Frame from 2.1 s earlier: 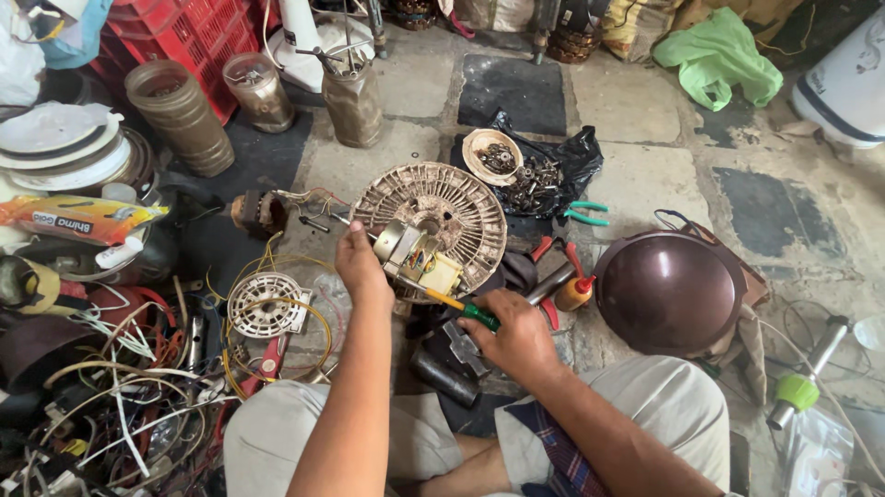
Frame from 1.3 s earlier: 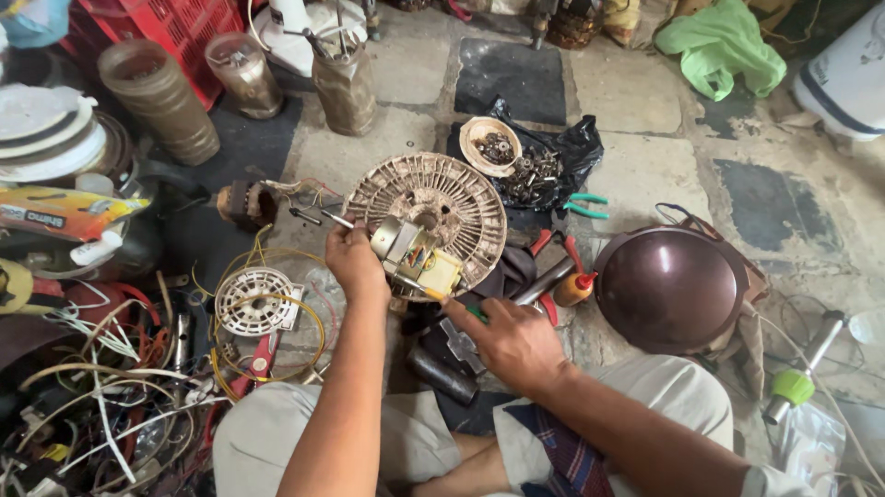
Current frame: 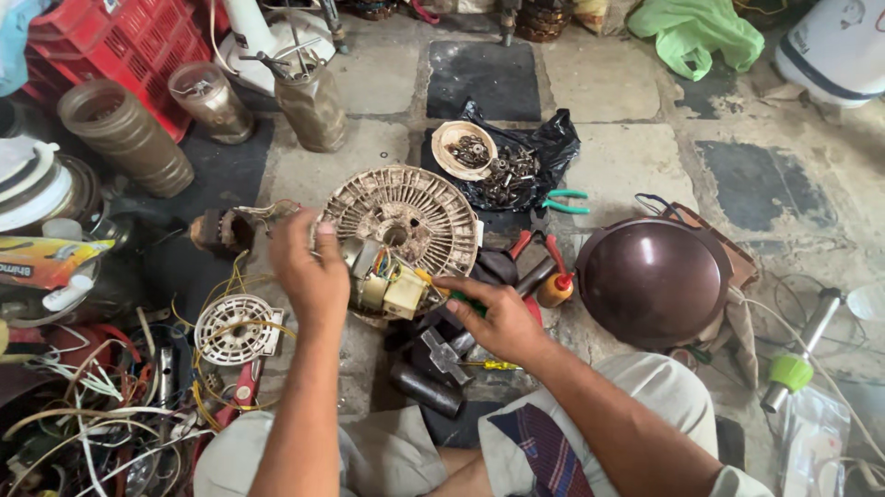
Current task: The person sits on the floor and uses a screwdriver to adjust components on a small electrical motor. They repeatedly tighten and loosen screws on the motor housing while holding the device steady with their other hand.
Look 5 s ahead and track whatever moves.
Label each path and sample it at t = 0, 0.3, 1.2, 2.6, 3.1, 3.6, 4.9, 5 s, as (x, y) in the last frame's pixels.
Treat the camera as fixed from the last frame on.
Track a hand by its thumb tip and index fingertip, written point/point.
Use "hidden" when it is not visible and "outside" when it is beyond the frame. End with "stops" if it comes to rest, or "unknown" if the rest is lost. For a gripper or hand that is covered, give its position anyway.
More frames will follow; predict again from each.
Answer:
small metal electric motor: (373, 273) (376, 280) (374, 285) (372, 275) (374, 278) (381, 283) (383, 297) (380, 289)
green-handled screwdriver with yellow shaft: (449, 293) (444, 290) (429, 292) (440, 291) (442, 288) (446, 286) (447, 307) (452, 296)
left hand: (326, 233)/(314, 222) (355, 236)/(359, 236) (354, 242)/(362, 242) (315, 235)/(328, 236) (322, 229)/(308, 223) (366, 240)/(367, 237) (365, 259)/(366, 253) (335, 254)/(324, 243)
right hand: (450, 307)/(437, 280) (446, 305)/(433, 280) (443, 297)/(425, 283) (442, 311)/(446, 287) (443, 313)/(447, 280) (440, 305)/(468, 286) (454, 292)/(435, 297) (455, 303)/(442, 306)

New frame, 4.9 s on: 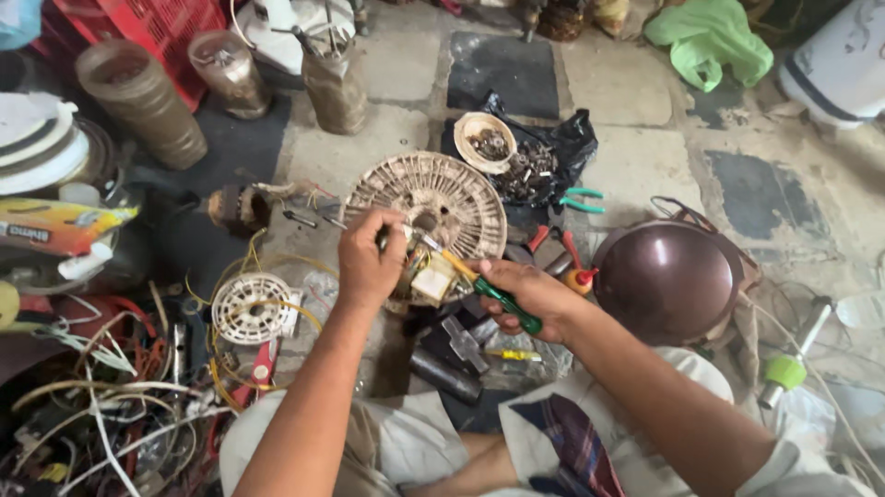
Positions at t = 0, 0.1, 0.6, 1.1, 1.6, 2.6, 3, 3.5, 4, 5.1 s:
small metal electric motor: (412, 265) (409, 257) (398, 260) (414, 241) (441, 228) (448, 226) (448, 225) (427, 229) (436, 227) (420, 222)
green-handled screwdriver with yellow shaft: (474, 279) (479, 270) (481, 281) (482, 264) (513, 255) (508, 245) (509, 252) (504, 240) (505, 250) (510, 231)
left hand: (397, 226)/(398, 220) (367, 219)/(357, 207) (330, 195)/(348, 204) (337, 187)/(351, 182) (416, 188)/(434, 186) (427, 181)/(448, 180) (426, 183)/(447, 171) (383, 168)/(394, 167) (442, 177)/(421, 165) (380, 167)/(389, 166)
right hand: (484, 264)/(461, 270) (483, 276)/(466, 279) (452, 302)/(466, 266) (450, 281)/(468, 253) (503, 271)/(503, 240) (505, 250)/(491, 239) (517, 252)/(496, 243) (506, 255)/(496, 239) (514, 251)/(489, 239) (512, 250)/(507, 234)

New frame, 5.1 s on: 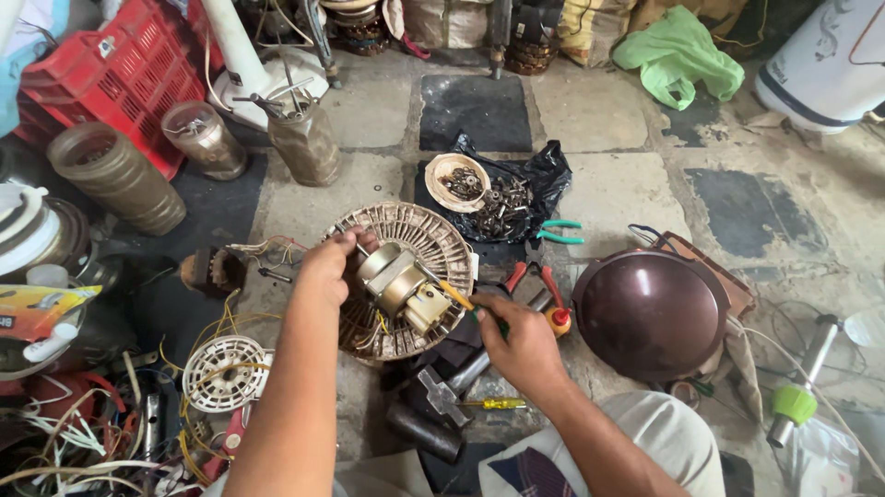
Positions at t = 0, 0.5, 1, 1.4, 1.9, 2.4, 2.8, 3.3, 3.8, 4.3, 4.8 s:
small metal electric motor: (398, 283) (401, 282) (413, 292) (421, 293) (419, 292) (413, 300) (410, 297) (407, 259) (406, 276) (388, 289) (403, 274)
green-handled screwdriver with yellow shaft: (467, 304) (473, 308) (474, 319) (468, 345) (442, 353) (455, 355) (509, 414) outside stops
left hand: (353, 233)/(362, 231) (359, 228)/(365, 228) (400, 241)/(400, 246) (407, 243)/(400, 248) (404, 241)/(397, 244) (403, 252)/(398, 256) (355, 241)/(369, 240) (398, 185)/(405, 185) (437, 292)/(381, 229) (436, 309)/(354, 244) (436, 298)/(373, 266)
right hand: (480, 315)/(475, 298) (476, 331)/(489, 295) (479, 305)/(480, 318) (470, 322)/(476, 303) (478, 298)/(465, 306) (478, 311)/(471, 316) (520, 409)/(516, 394) (465, 337)/(476, 304) (404, 238)/(385, 207) (377, 250)/(376, 238) (453, 491)/(454, 447)

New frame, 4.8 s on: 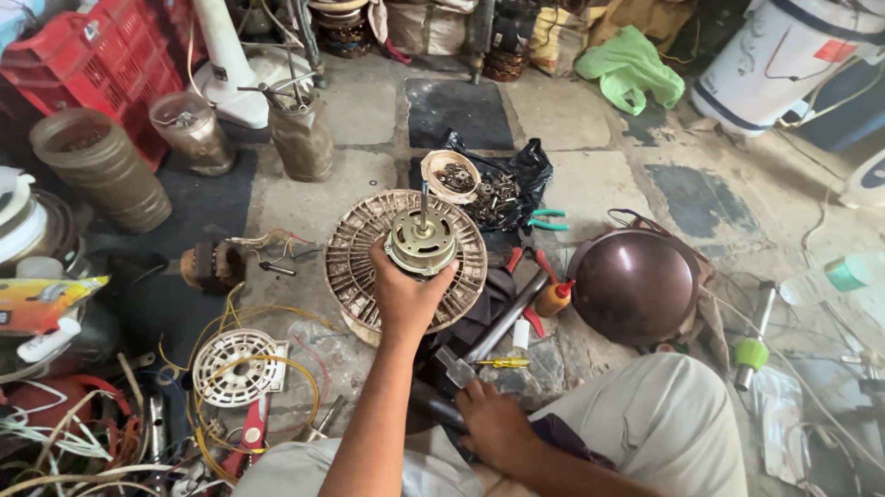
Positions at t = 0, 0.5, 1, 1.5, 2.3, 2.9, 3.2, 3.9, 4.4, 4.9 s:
small metal electric motor: (422, 243) (418, 246) (420, 241) (422, 243) (432, 231) (427, 235) (429, 229) (436, 232) (423, 228) (418, 253)
dark metal cylinder: (440, 409) (470, 408) (528, 228) (538, 221) (509, 239) (493, 154) (510, 169) (532, 260) (526, 281) (426, 244)
left hand: (453, 263)/(393, 237) (453, 262)/(393, 240) (453, 264)/(395, 234) (453, 266)/(392, 231) (426, 177)/(430, 171) (454, 256)/(409, 211) (454, 245)/(387, 193) (426, 187)/(427, 182) (453, 240)/(395, 200) (455, 271)/(393, 234)
right hand: (467, 445)/(464, 407) (498, 436)/(491, 387) (512, 264)/(526, 227) (502, 259)/(543, 202) (495, 261)/(505, 249) (488, 190)/(498, 128) (494, 198)/(518, 137) (521, 281)/(537, 244) (513, 303)/(534, 260) (434, 281)/(424, 216)

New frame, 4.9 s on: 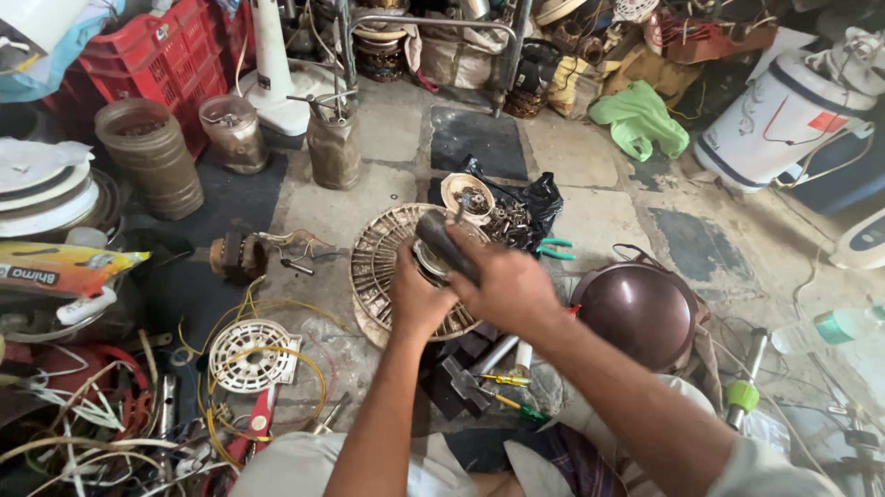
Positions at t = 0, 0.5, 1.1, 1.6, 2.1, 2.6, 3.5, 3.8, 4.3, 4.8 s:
small metal electric motor: (436, 260) (446, 249) (464, 248) (445, 239) (438, 271) (414, 283) stops
dark metal cylinder: (449, 248) (519, 299) (548, 330) (486, 353) (489, 347) (489, 347) (489, 347) (489, 347) (489, 347) (554, 276)
left hand: (468, 279)/(414, 240) (464, 276)/(400, 225) (468, 204)/(464, 203) (475, 258)/(428, 217) (435, 301)/(465, 247) (428, 314)/(439, 252) (432, 317)/(440, 251) (428, 324)/(440, 252) (438, 317)/(437, 253) (419, 324)/(427, 256)
right hand: (454, 282)/(451, 223) (506, 332)/(531, 276) (546, 336)/(543, 337) (483, 380)/(499, 358) (502, 296)/(505, 288) (489, 279)/(486, 318) (493, 299)/(492, 310) (484, 292)/(485, 319) (507, 297)/(486, 316) (549, 295)/(554, 284)

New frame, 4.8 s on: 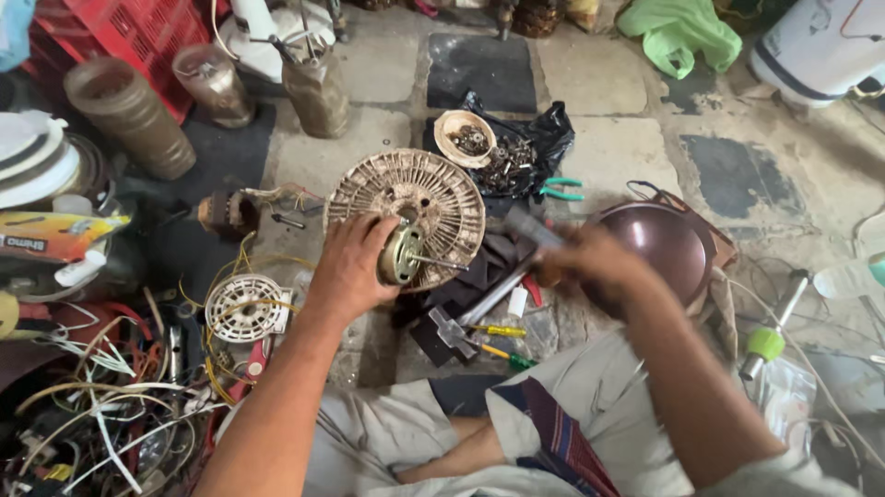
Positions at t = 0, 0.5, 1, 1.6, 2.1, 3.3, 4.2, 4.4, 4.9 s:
small metal electric motor: (390, 251) (395, 255) (392, 250) (394, 247) (392, 249) (402, 236) stops
dark metal cylinder: (539, 235) (484, 313) (446, 309) (446, 309) (446, 309) (462, 224) (476, 328) stops
left hand: (394, 291)/(394, 219) (400, 290)/(396, 220) (401, 291)/(391, 213) (398, 287)/(393, 212) (395, 289)/(390, 214) (425, 268)/(384, 204) (407, 278)/(391, 205) stops
right hand: (541, 255)/(552, 240) (496, 334)/(491, 296) (460, 253)/(461, 241) (460, 250)/(464, 243) (461, 238)/(467, 257) (467, 248)/(493, 207) (466, 234)/(465, 223) stops

